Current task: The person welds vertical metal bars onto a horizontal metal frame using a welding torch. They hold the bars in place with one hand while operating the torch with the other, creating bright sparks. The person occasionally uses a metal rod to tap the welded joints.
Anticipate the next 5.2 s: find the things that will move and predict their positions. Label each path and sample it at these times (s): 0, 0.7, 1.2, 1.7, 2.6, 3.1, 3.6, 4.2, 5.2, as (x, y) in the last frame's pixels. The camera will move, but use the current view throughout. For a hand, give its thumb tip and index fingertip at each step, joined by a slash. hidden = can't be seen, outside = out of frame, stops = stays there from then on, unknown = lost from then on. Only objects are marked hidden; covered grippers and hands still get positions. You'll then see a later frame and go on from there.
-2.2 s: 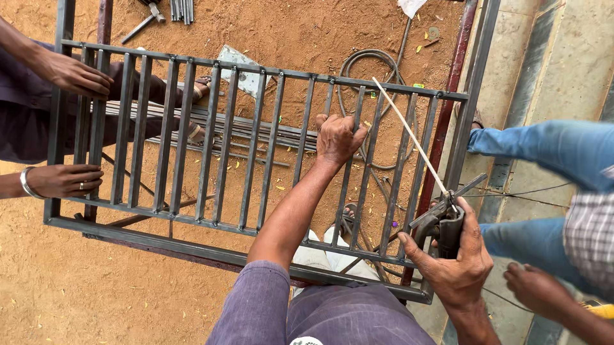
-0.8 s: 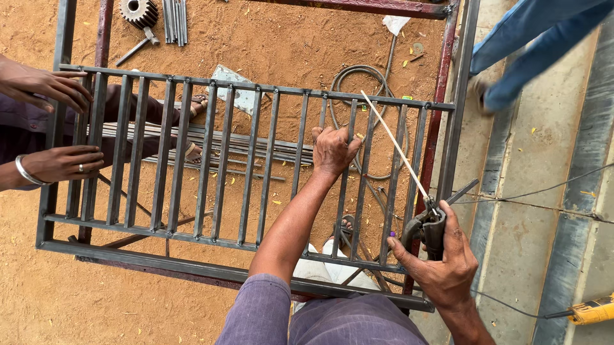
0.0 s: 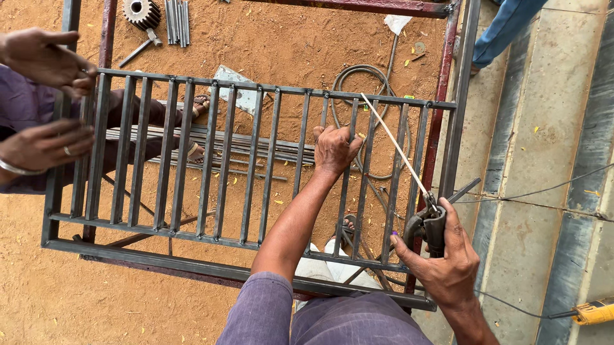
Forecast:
welding electrode holder with electrode: (433, 226) (438, 222) (440, 204) (470, 209) (438, 222) (436, 224) (428, 224) (450, 218) (447, 222)
right hand: (394, 242)/(441, 201) (404, 238)/(449, 198) (406, 220)/(442, 183) (433, 218)/(466, 195) (400, 238)/(443, 197) (399, 240)/(441, 199) (399, 240)/(440, 198) (419, 234)/(456, 197) (409, 237)/(448, 197)

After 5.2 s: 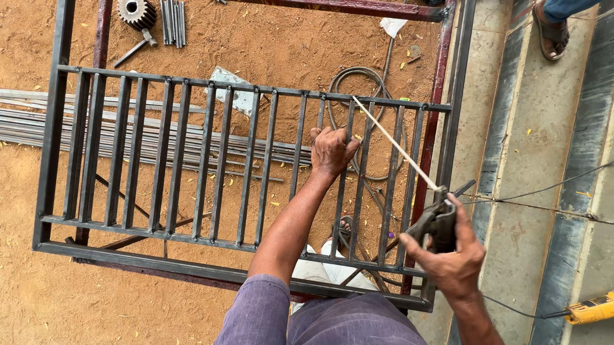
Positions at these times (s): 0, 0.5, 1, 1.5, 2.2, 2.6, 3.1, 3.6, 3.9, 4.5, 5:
welding electrode holder with electrode: (441, 221) (457, 216) (474, 219) (439, 223) (438, 225) (439, 224) (437, 226) (445, 228) (451, 224) (463, 226) (460, 227)
left hand: (354, 140)/(344, 146) (354, 140)/(343, 146) (354, 140)/(343, 147) (354, 140)/(344, 146) (355, 140)/(346, 145) (355, 140)/(346, 144) (356, 141)/(345, 145) (354, 141)/(344, 144) (354, 138)/(344, 144) (351, 134)/(342, 139) (347, 133)/(339, 134)
right hand: (403, 237)/(443, 197) (418, 231)/(450, 199) (436, 226)/(470, 201) (400, 238)/(444, 196) (401, 242)/(444, 199) (402, 240)/(445, 199) (402, 241)/(443, 200) (405, 238)/(450, 199) (412, 236)/(457, 199) (422, 234)/(472, 201) (419, 236)/(467, 204)

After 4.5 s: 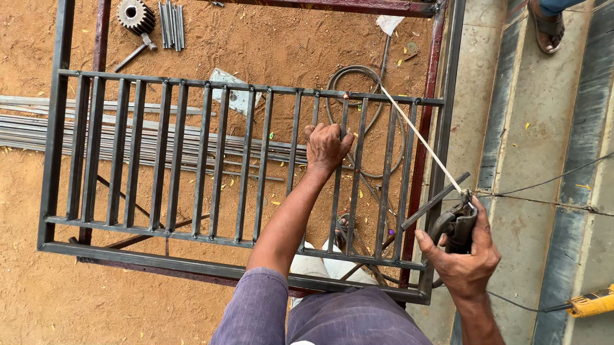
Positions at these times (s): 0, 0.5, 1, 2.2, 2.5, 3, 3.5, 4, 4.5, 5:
welding electrode holder with electrode: (460, 223) (457, 225) (453, 227) (439, 226) stops
left hand: (348, 133)/(339, 139) (344, 133)/(337, 135) (361, 132)/(351, 138) (361, 129)/(355, 136) stops
right hand: (420, 232)/(469, 198) (417, 234)/(464, 201) (413, 236)/(461, 202) (401, 238)/(443, 200) stops

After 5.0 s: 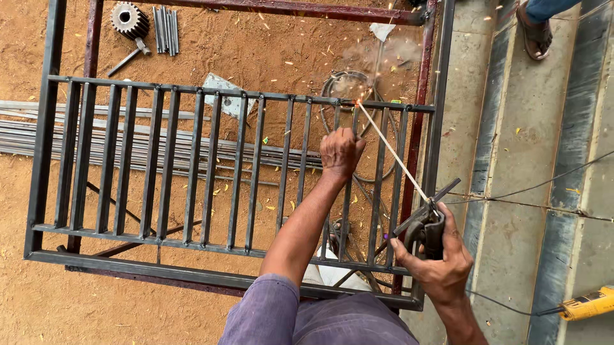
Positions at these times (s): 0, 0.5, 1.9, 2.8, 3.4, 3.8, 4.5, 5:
welding electrode holder with electrode: (432, 231) (430, 230) (443, 232) (470, 257) (474, 296) outside outside (562, 339)
left hand: (356, 137)/(351, 143) (355, 136)/(351, 143) (361, 141)/(350, 143) (342, 178)/(338, 181) (337, 211)/(334, 205) (340, 224)/(336, 183) (355, 198)/(356, 167) (367, 161)/(360, 166)
right hand: (394, 241)/(438, 205) (393, 241)/(435, 205) (404, 243)/(451, 208) (426, 256)/(479, 233) (425, 289)/(489, 271) (415, 329)/(474, 322) outside (498, 331)/(550, 329)

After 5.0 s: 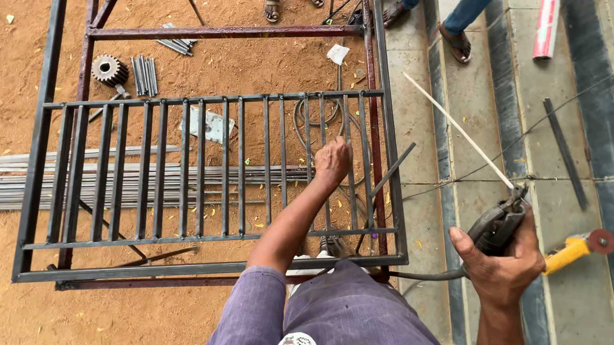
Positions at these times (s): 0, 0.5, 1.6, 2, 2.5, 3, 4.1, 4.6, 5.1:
welding electrode holder with electrode: (499, 223) (445, 179) (424, 177) (430, 178) (519, 202) (572, 330) (408, 260) (402, 254) (401, 250)
left hand: (343, 146)/(337, 152) (342, 145)/(340, 149) (344, 145)/(340, 152) (340, 135)/(337, 140) (344, 140)/(339, 145) (352, 157)/(343, 163) (356, 173)/(341, 167) (354, 172)/(341, 171) (349, 168)/(335, 164)
right hand: (453, 229)/(492, 222) (405, 205)/(449, 164) (393, 210)/(427, 168) (398, 209)/(434, 169) (471, 215)/(514, 209) (545, 322)/(559, 335) (391, 239)/(415, 258) (387, 235)/(403, 243) (376, 264)/(398, 265)

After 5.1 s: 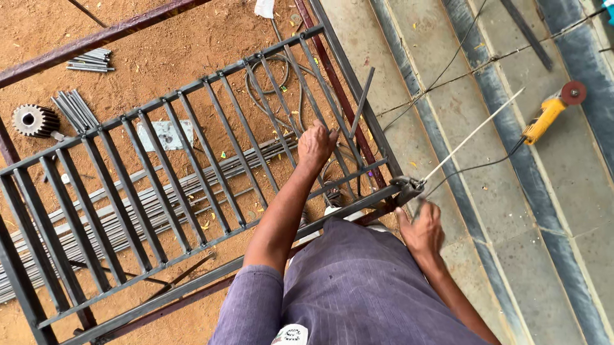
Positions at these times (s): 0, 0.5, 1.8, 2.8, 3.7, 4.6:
short dark metal rod: (362, 103) (369, 93) (314, 26) (324, 28) (317, 20) (317, 35)
left hand: (334, 131)/(320, 132) (321, 104)/(318, 112) (330, 100)/(323, 113) (328, 102)/(321, 113) (327, 100)/(321, 112) (325, 99)/(320, 106)
right hand: (397, 210)/(418, 201) (365, 130)/(382, 118) (342, 75)/(342, 67) (347, 78)/(350, 78) (344, 80)/(345, 75) (332, 82)/(326, 80)

